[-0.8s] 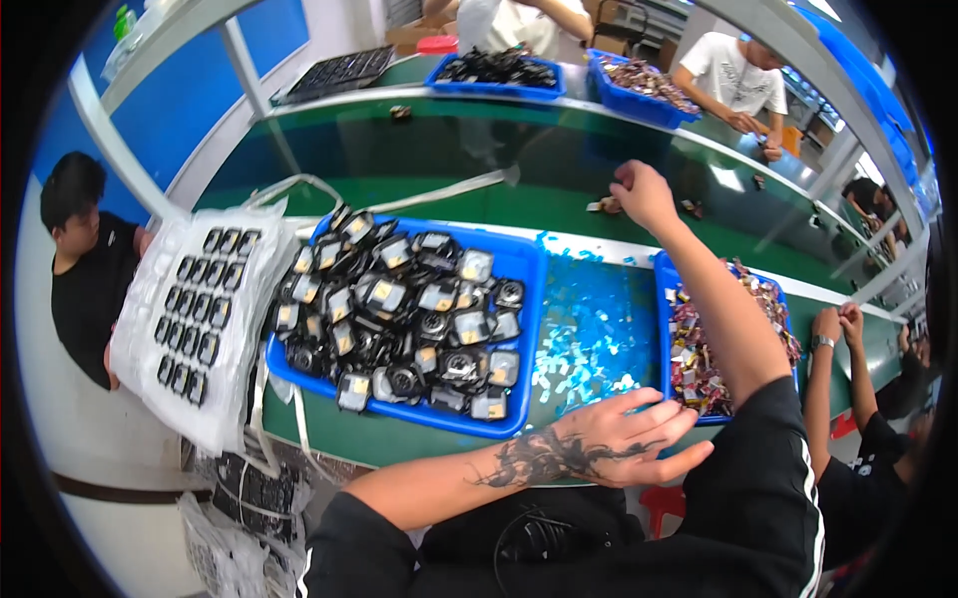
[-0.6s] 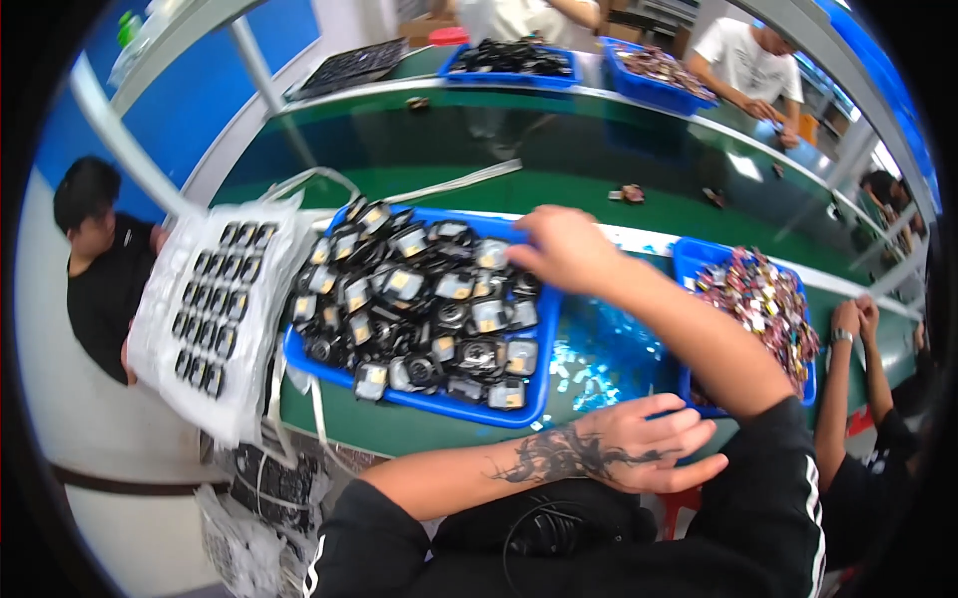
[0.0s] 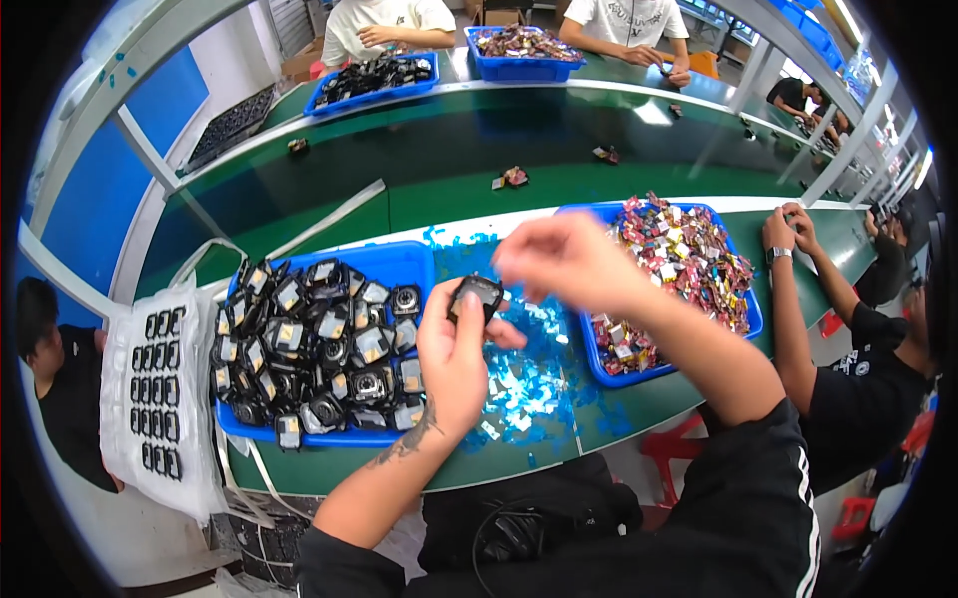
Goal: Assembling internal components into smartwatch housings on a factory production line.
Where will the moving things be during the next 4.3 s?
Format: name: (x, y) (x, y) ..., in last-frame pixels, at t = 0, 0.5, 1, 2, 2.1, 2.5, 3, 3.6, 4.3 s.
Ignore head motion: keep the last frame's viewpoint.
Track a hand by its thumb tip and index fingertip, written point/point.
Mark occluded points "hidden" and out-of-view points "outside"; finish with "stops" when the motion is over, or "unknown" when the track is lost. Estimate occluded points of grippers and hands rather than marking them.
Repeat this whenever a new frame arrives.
black smartwatch housing: (476, 298) (513, 323) (529, 322) (502, 307) (500, 309) (508, 313) (526, 323) (523, 312) (524, 327)
small red circuit board with battery: hidden (641, 247) (607, 331) (538, 337) (542, 336) (536, 345) (591, 332) (610, 362) (606, 345)
left hand: (473, 294)/(485, 287) (520, 315)/(519, 300) (577, 350)/(572, 334) (535, 315)/(540, 313) (537, 317)/(540, 315) (534, 319)/(541, 320) (556, 333)/(555, 324) (553, 338)/(547, 334) (559, 356)/(551, 345)
right hand: (502, 270)/(503, 271) (628, 254)/(637, 248) (589, 309)/(595, 305) (555, 312)/(548, 308) (558, 311)/(551, 306) (552, 339)/(542, 330) (575, 319)/(576, 305) (584, 348)/(582, 345) (569, 345)/(565, 325)

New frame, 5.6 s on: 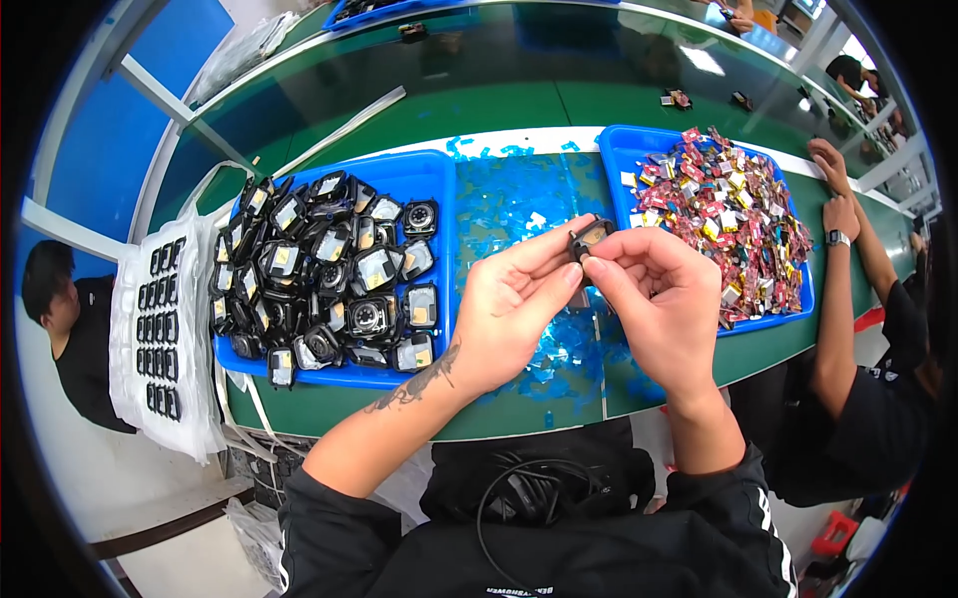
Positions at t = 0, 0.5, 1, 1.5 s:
black smartwatch housing: (590, 239) (592, 248) (586, 245) (597, 274)
small red circuit board with battery: (582, 296) (596, 306) (590, 300) (618, 313)
left hand: (577, 270)/(585, 222) (578, 279)/(585, 226) (566, 260)/(569, 203) (587, 307)/(606, 281)
right hand: (593, 263)/(594, 253) (592, 270)/(600, 265) (601, 316)/(615, 277) (635, 308)/(629, 291)

